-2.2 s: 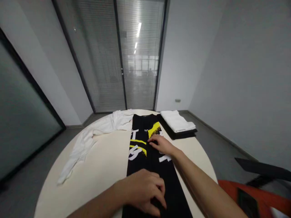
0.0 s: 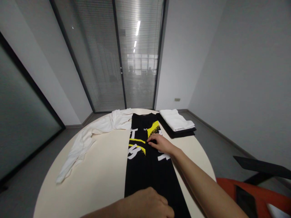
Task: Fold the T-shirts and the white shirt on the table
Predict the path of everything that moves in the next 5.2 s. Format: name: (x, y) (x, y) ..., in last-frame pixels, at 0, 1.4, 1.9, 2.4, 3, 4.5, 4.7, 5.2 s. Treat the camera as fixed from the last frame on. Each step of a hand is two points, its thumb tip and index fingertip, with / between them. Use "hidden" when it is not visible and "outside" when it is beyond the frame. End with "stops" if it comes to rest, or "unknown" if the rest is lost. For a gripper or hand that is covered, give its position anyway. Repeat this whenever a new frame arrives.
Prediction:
black T-shirt with yellow and white print: (149, 161) (149, 144) (148, 143) (148, 142) (148, 142) (143, 153) (143, 159) (144, 163)
left hand: outside (141, 143)/(145, 140) (139, 155)/(141, 150) (135, 145)/(136, 143) (135, 145)/(139, 140) (133, 195)/(134, 193) (139, 181)/(141, 180) (131, 154)/(130, 152)
right hand: (149, 143)/(147, 143) (150, 136)/(150, 136) (151, 133)/(151, 131) (152, 135)/(149, 131) (156, 135)/(153, 130) (157, 199)/(153, 190) (153, 198)/(154, 191) (158, 156)/(160, 152)

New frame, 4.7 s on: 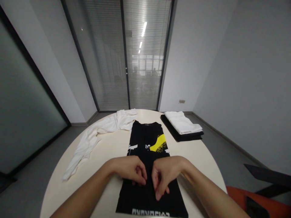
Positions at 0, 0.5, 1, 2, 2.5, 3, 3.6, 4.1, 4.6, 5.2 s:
black T-shirt with yellow and white print: (149, 162) (149, 166) (148, 166) (148, 154) (148, 154) (148, 154) (148, 151) (148, 150) (149, 172) (151, 176)
left hand: (144, 185)/(146, 184) (136, 156)/(135, 153) (134, 157)/(133, 155) (134, 143)/(135, 135) (131, 138)/(133, 131) (132, 141)/(133, 131) (133, 142)/(132, 132) (133, 142)/(134, 133) (132, 138)/(129, 139) (130, 137)/(133, 135)
right hand: (160, 205)/(160, 197) (164, 159)/(166, 156) (164, 159)/(169, 157) (162, 139)/(160, 131) (164, 133)/(163, 128) (162, 136)/(159, 135) (159, 140)/(159, 138) (150, 175)/(146, 173) outside (161, 143)/(159, 143)

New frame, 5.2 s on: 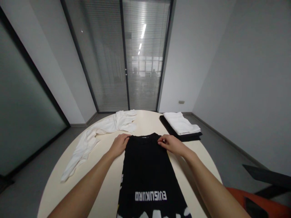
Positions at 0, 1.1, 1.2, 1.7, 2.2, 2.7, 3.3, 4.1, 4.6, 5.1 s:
left hand: (129, 138)/(131, 136) (131, 147)/(125, 150) (132, 149)/(127, 148) (132, 149)/(132, 144) (133, 143)/(132, 139) (131, 140)/(133, 136) (133, 148)/(136, 139) (128, 138)/(128, 133) (128, 140)/(129, 135) (128, 143)/(129, 133)
right hand: (159, 143)/(158, 144) (159, 147)/(161, 146) (160, 149)/(162, 147) (160, 148)/(161, 146) (160, 142)/(161, 141) (161, 137)/(160, 134) (158, 145)/(155, 138) (160, 136)/(160, 132) (161, 136)/(160, 132) (160, 139)/(158, 133)

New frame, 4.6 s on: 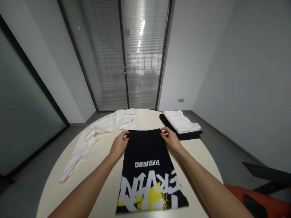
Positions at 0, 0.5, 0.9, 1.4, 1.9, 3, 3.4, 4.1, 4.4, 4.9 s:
black T-shirt with yellow and white print: (148, 171) (148, 171) (148, 171) (148, 171) (148, 171) (149, 157) (149, 153) stops
left hand: (127, 139)/(129, 134) (128, 142)/(129, 132) (140, 146)/(141, 137) (131, 143)/(130, 137) (129, 143)/(129, 137) (129, 137)/(132, 133) (130, 139)/(131, 135) (121, 176)/(126, 165) (122, 185)/(124, 168) (128, 184)/(124, 173)
right hand: (161, 135)/(160, 131) (160, 138)/(159, 132) (148, 149)/(145, 138) (159, 140)/(158, 131) (161, 139)/(160, 137) (161, 135)/(158, 132) (161, 135)/(159, 130) (160, 137)/(158, 133) stops

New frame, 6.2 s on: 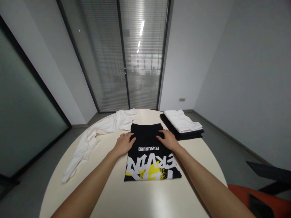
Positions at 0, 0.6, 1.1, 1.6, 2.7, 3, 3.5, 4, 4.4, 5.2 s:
black T-shirt with yellow and white print: (150, 153) (149, 154) (150, 152) (151, 154) (151, 162) (152, 162) (151, 162) (150, 153) (148, 150) (148, 150)
left hand: (136, 139)/(134, 134) (135, 133)/(135, 129) (134, 128)/(134, 126) (133, 135)/(136, 132) (124, 171)/(132, 170) (132, 182)/(135, 169) (136, 156)/(134, 160) (132, 146)/(133, 140) (132, 150)/(134, 145) (129, 163)/(132, 155)
right hand: (157, 136)/(158, 132) (161, 134)/(157, 130) (160, 129)/(159, 125) (164, 134)/(162, 126) (175, 175)/(165, 165) (163, 149)/(165, 152) (163, 146)/(164, 145) (159, 135)/(160, 131) (163, 137)/(160, 134) (169, 148)/(162, 144)

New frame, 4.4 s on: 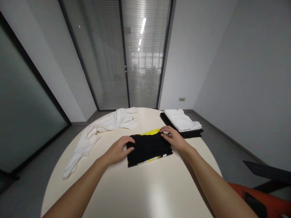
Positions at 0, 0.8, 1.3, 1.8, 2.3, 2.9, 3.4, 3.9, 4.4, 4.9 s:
black T-shirt with yellow and white print: (148, 148) (148, 148) (147, 148) (148, 148) (145, 149) (145, 150) (149, 152) (156, 154) stops
left hand: (133, 148)/(134, 143) (129, 160)/(132, 153) (127, 155)/(131, 154) (138, 155)/(140, 139) (133, 144)/(135, 137) (130, 142)/(127, 146) (136, 151)/(140, 148) (149, 161)/(153, 151) (149, 165)/(151, 146) (148, 159)/(147, 143)
right hand: (163, 136)/(160, 133) (168, 147)/(162, 142) (166, 147)/(165, 146) (156, 137)/(152, 129) (152, 155)/(147, 140) (169, 146)/(163, 143) (159, 135)/(165, 131) (158, 135)/(164, 138) (158, 138)/(163, 139) (158, 138)/(162, 138)

